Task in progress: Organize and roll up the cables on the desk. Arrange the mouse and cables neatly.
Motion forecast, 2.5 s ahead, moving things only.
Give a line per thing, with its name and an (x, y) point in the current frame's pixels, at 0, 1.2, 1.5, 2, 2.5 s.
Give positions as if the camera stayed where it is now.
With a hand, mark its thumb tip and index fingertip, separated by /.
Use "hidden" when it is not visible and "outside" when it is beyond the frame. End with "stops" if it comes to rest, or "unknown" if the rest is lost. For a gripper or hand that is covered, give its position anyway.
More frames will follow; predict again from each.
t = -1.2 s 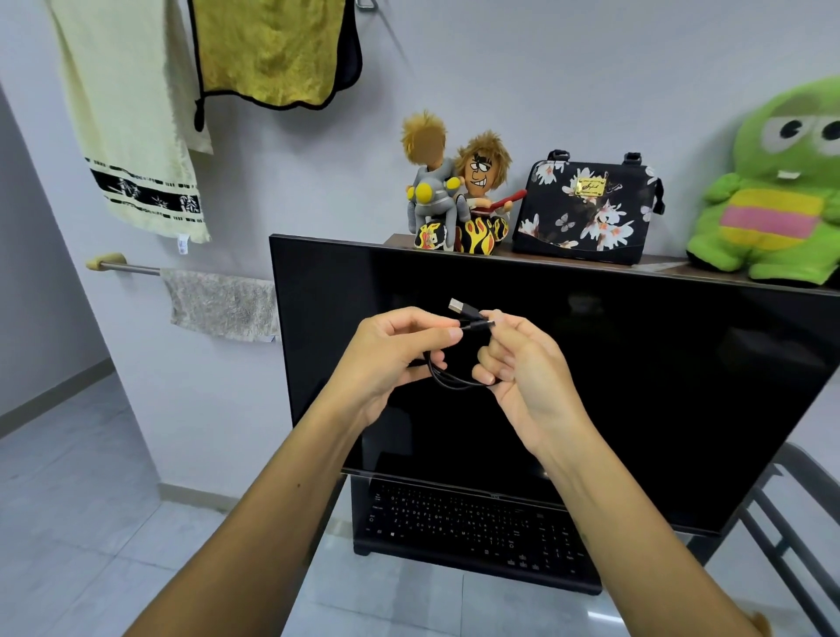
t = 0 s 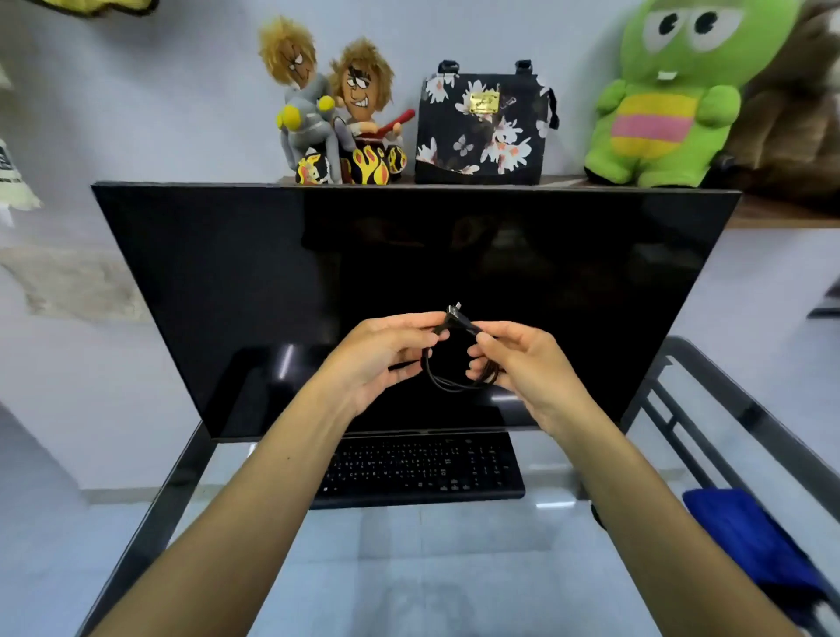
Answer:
coiled black USB cable: (459, 352) (545, 472) (540, 469) (540, 469) (532, 473)
black computer mouse: hidden (618, 494) (612, 488) (588, 478) (578, 464)
left hand: (436, 340)/(446, 317) (532, 470)/(534, 455) (531, 518)/(527, 489) (534, 558)/(525, 515) (531, 526)/(541, 493)
right hand: (478, 338)/(468, 328) (579, 461)/(571, 447) (587, 494)/(601, 469) (578, 497)/(581, 465) (571, 483)/(573, 451)

